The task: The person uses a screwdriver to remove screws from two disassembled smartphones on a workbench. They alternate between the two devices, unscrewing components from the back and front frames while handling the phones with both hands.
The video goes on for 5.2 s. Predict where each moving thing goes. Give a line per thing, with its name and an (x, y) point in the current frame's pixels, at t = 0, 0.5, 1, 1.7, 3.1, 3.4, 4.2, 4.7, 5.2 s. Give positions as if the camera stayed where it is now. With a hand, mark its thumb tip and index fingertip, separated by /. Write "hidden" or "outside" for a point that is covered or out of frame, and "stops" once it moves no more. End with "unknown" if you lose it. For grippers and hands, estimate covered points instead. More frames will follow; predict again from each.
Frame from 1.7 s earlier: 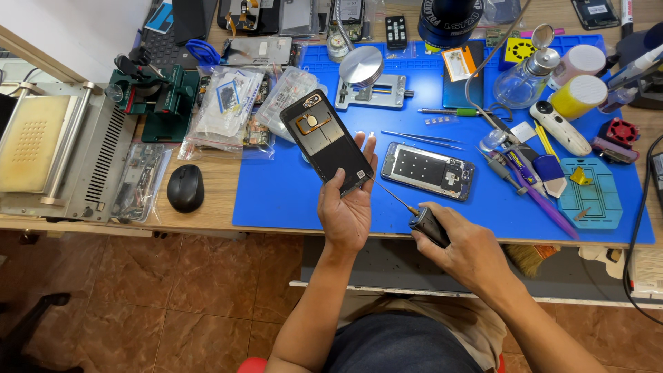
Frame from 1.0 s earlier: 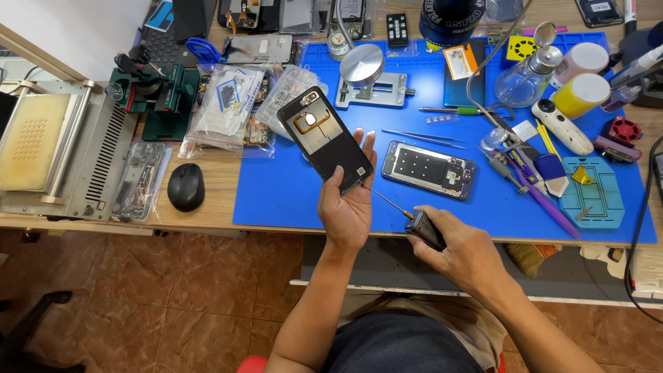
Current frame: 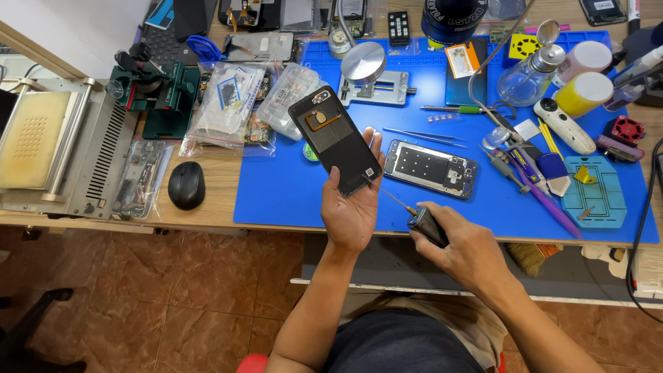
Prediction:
black phone back cover: (336, 141) (335, 140) (330, 140) (332, 139) (337, 139) (338, 140) (347, 141) (308, 151) (290, 152)
black electric screwdriver with long thin bit: (428, 226) (424, 231) (426, 228) (419, 233) (414, 235) (411, 237) (405, 230) (449, 216) (444, 219)
left hand: (337, 174)/(343, 138) (336, 174)/(341, 136) (333, 174)/(336, 136) (335, 172)/(338, 135) (327, 174)/(342, 136) (329, 175)/(344, 136) (336, 179)/(351, 138) (311, 167)/(299, 162) (272, 170)/(256, 158)
right hand: (414, 244)/(419, 211) (409, 249)/(413, 215) (412, 245)/(416, 213) (405, 250)/(408, 216) (401, 251)/(403, 220) (398, 252)/(401, 221) (390, 246)/(396, 216) (433, 230)/(446, 202) (429, 239)/(436, 207)

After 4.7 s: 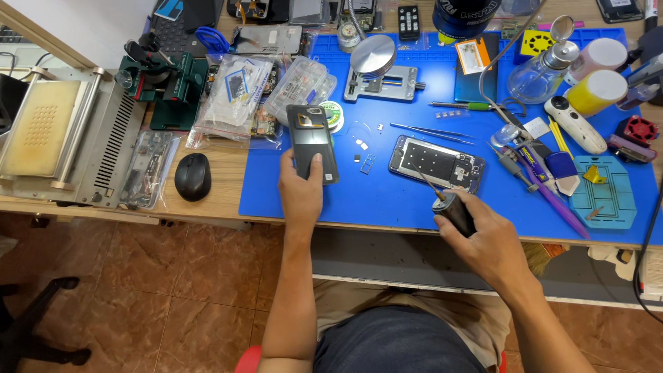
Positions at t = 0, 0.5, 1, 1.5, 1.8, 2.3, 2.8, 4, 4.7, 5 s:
black phone back cover: (313, 145) (295, 146) (297, 146) (297, 146) (297, 146) (297, 146) (297, 146) (297, 146) (324, 148) (364, 160)
black electric screwdriver with long thin bit: (454, 212) (449, 216) (501, 207) (589, 173) (577, 171) (553, 194) (548, 208) (537, 217) (489, 212) (470, 209)
left hand: (316, 162)/(304, 156) (277, 163)/(261, 152) (426, 234)/(416, 242) (394, 228)/(374, 247) (402, 200)/(397, 201) (419, 253)/(406, 206) (421, 260)/(429, 235) (431, 261)/(437, 258) (310, 166)/(308, 159) (350, 175)/(350, 166)
right hand: (437, 226)/(452, 198) (433, 235)/(440, 203) (496, 223)/(495, 187) (575, 194)/(592, 154) (561, 197)/(582, 149) (519, 209)/(554, 176) (514, 219)/(548, 188) (509, 235)/(533, 200) (477, 234)/(486, 199) (456, 228)/(468, 195)

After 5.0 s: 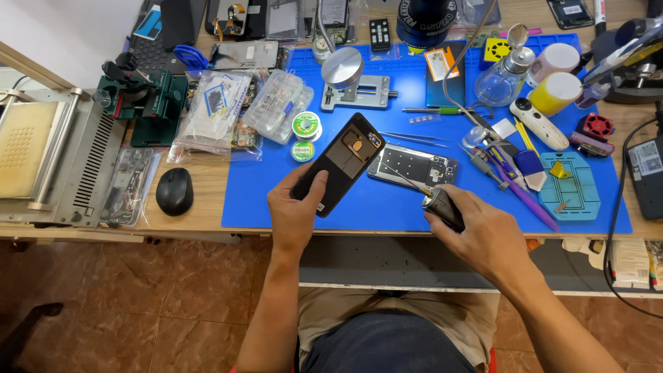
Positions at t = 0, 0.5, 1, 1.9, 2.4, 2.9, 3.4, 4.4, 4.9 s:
black phone back cover: (339, 165) (341, 166) (339, 164) (340, 163) (341, 162) (336, 157) (355, 167) (357, 169) (360, 170)
black electric screwdriver with long thin bit: (443, 207) (445, 201) (441, 201) (430, 210) (428, 212) (433, 211) (419, 202) (396, 215) (397, 211)
left hand: (325, 179)/(325, 171) (328, 176)/(327, 167) (329, 173)/(329, 166) (325, 174)/(334, 166) (320, 169)/(334, 164) (319, 174)/(325, 163) (335, 198)/(340, 176) (342, 217)/(347, 171) (343, 217)/(348, 171)
right hand: (431, 227)/(441, 194) (429, 216)/(449, 188) (425, 216)/(443, 186) (417, 226)/(431, 200) (414, 230)/(428, 202) (418, 229)/(432, 198) (405, 221)/(417, 188) (384, 237)/(393, 203) (383, 231)/(395, 197)

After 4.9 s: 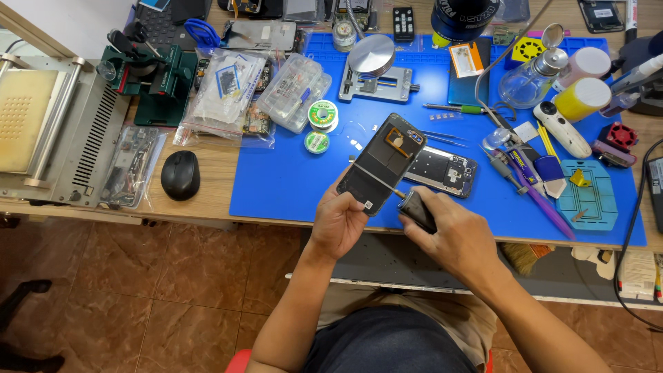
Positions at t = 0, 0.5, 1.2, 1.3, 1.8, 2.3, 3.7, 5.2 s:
black phone back cover: (381, 165) (359, 151) (326, 147) (324, 147) (323, 146) (322, 147) (326, 146) (328, 145)
black electric screwdriver with long thin bit: (417, 209) (430, 207) (424, 222) (420, 228) (422, 227) (422, 226) (395, 246) (401, 242)
left hand: (361, 212)/(368, 165) (329, 173)/(345, 149) (317, 167)/(327, 137) (315, 166)/(322, 136) (302, 167)/(318, 133) (302, 171)/(316, 134) (312, 171)/(338, 132) (301, 169)/(348, 134)
right hand: (402, 229)/(416, 195) (412, 226)/(427, 191) (411, 241)/(421, 209) (406, 249)/(413, 215) (408, 245)/(417, 211) (410, 245)/(416, 212) (387, 265)/(388, 233) (392, 260)/(395, 229)

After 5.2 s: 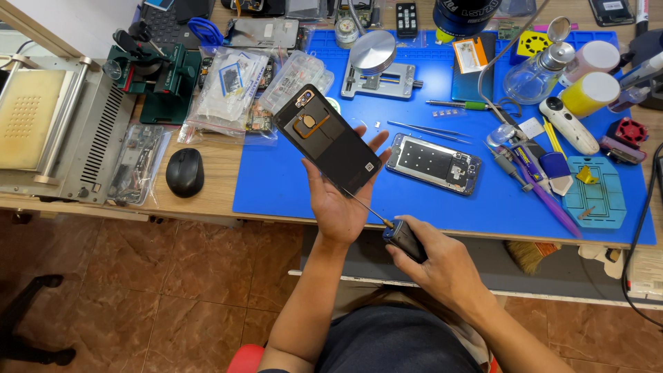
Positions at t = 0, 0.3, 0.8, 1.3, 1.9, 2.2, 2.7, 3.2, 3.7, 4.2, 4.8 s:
black phone back cover: (328, 141) (319, 139) (330, 139) (378, 155) (443, 160) (419, 176) (418, 179) (420, 194) (387, 144) (380, 130) (382, 126)
black electric screwdriver with long thin bit: (403, 238) (401, 243) (404, 242) (448, 216) (462, 202) (450, 208) (454, 210) (468, 218) (494, 184) (447, 207) (438, 213)
left hand: (302, 165)/(349, 130) (296, 163)/(339, 126) (303, 159)/(349, 129) (383, 174)/(397, 164) (403, 179)/(405, 192) (399, 167)/(402, 159) (398, 164)/(396, 192) (328, 145)/(352, 181) (346, 163)/(342, 157) (358, 174)/(355, 148) (358, 174)/(359, 144)
right hand: (393, 257)/(397, 225) (392, 261)/(395, 231) (395, 261)/(397, 229) (415, 222)/(433, 204) (432, 204)/(447, 195) (422, 218)/(432, 209) (428, 219)/(435, 210) (444, 236)/(449, 221) (478, 190)/(490, 167) (435, 227)/(444, 194) (424, 230)/(436, 200)

